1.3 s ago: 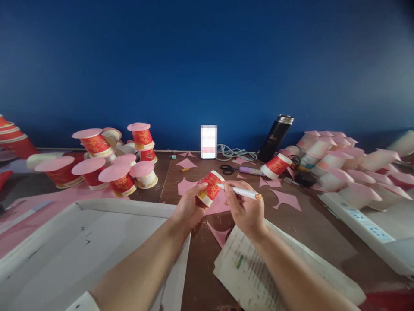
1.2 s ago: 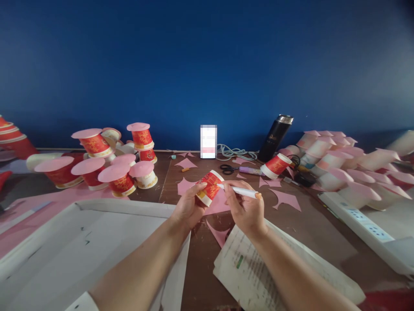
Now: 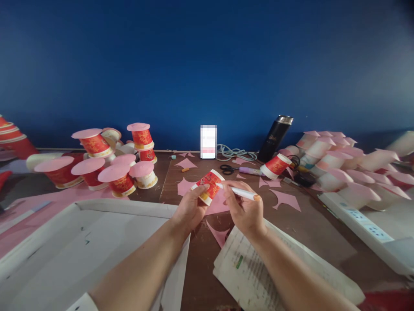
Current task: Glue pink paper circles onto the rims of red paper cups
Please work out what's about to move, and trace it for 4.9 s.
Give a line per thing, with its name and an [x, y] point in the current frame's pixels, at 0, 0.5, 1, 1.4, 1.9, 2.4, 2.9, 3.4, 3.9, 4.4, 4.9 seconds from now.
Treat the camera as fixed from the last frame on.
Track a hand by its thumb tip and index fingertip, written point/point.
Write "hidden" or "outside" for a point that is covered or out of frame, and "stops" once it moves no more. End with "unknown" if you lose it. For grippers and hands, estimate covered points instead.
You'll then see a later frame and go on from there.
red paper cup: [210, 187] [210, 186] [206, 184] [208, 187] [227, 175] [208, 166] [211, 168] [200, 160] [192, 159] [196, 163] [186, 164]
white marker with orange end: [241, 192] [240, 193] [236, 185] [226, 192] [233, 188] [238, 185] stops
left hand: [209, 185]/[207, 182] [208, 185]/[206, 181] [197, 175]/[204, 177] [191, 174]/[215, 180] [215, 187]/[216, 184] [200, 183]/[201, 181] [203, 185]/[202, 184] [193, 178]/[193, 177] [187, 175]/[186, 175] [191, 176]/[191, 175] [188, 177]/[187, 174]
right hand: [226, 189]/[222, 184] [226, 190]/[221, 185] [224, 182]/[228, 174] [206, 200]/[214, 181] [226, 179]/[229, 176] [230, 177]/[230, 175] [227, 179]/[229, 176] stops

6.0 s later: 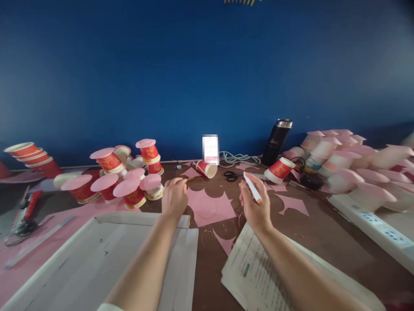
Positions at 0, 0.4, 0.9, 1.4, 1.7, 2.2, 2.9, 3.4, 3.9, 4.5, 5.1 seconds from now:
white marker with orange end: [253, 189] [244, 194] [241, 193] [238, 195] [238, 193] [224, 181] [189, 177] stops
orange marker cap: hidden hidden [211, 188] [215, 194] [218, 195] hidden hidden hidden hidden [178, 181] [178, 181]
black-handled scissors: [233, 176] [233, 176] [233, 176] [233, 176] [233, 176] [233, 176] [233, 176] [228, 175] [230, 195] [228, 193] [232, 193]
left hand: [185, 185]/[190, 180] [192, 179]/[193, 181] [209, 190]/[210, 186] [215, 197]/[218, 192] [217, 198]/[218, 196] [209, 192]/[209, 192] [182, 187]/[185, 183] [185, 188]/[188, 185] [186, 188]/[189, 187] [199, 195]/[189, 196] [194, 200]/[190, 200]
right hand: [244, 184]/[247, 174] [236, 189]/[236, 180] [233, 191]/[228, 183] [230, 193]/[223, 190] [226, 193]/[223, 200] [222, 194]/[222, 187] [235, 178]/[232, 175] [232, 181]/[231, 175] [233, 192]/[231, 189] [228, 193]/[234, 194] [239, 199]/[238, 191]

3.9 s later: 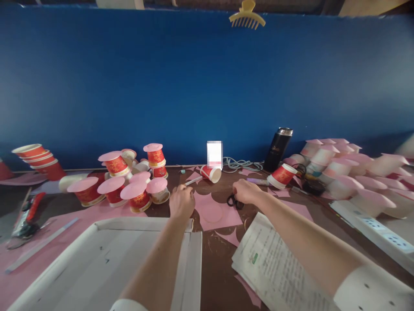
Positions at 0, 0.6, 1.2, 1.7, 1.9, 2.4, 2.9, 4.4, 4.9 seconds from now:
black-handled scissors: [234, 200] [232, 198] [236, 198] [241, 193] [239, 184] [235, 183] [237, 184] [221, 204] [222, 204]
pink paper sheet with traced circle: [215, 213] [218, 213] [218, 216] [207, 196] [204, 189] [209, 192] [213, 188] [203, 180] [203, 181]
left hand: [191, 193]/[193, 191] [204, 200]/[194, 201] [199, 205]/[195, 205] [189, 185]/[181, 181] [189, 185]/[184, 180] [203, 198]/[201, 200] [208, 191]/[205, 191] [205, 187]/[201, 186] [204, 187]/[201, 187]
right hand: [237, 197]/[235, 194] [232, 197]/[239, 199] [243, 204]/[242, 197] [241, 193]/[238, 185] [237, 187]/[235, 178] [231, 188]/[231, 177] [233, 184]/[230, 177] [214, 205]/[212, 200] [215, 205]/[212, 202]

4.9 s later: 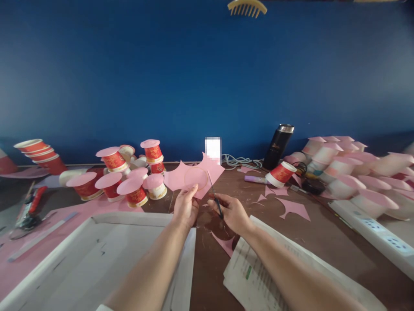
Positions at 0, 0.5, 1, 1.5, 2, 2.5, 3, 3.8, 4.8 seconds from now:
left hand: [199, 184]/[196, 184] [199, 184]/[196, 185] [203, 187]/[203, 190] [204, 187]/[204, 188] [203, 187]/[204, 187] [200, 185]/[198, 186] [199, 184]/[196, 184] [203, 187]/[199, 187] [199, 184]/[197, 183]

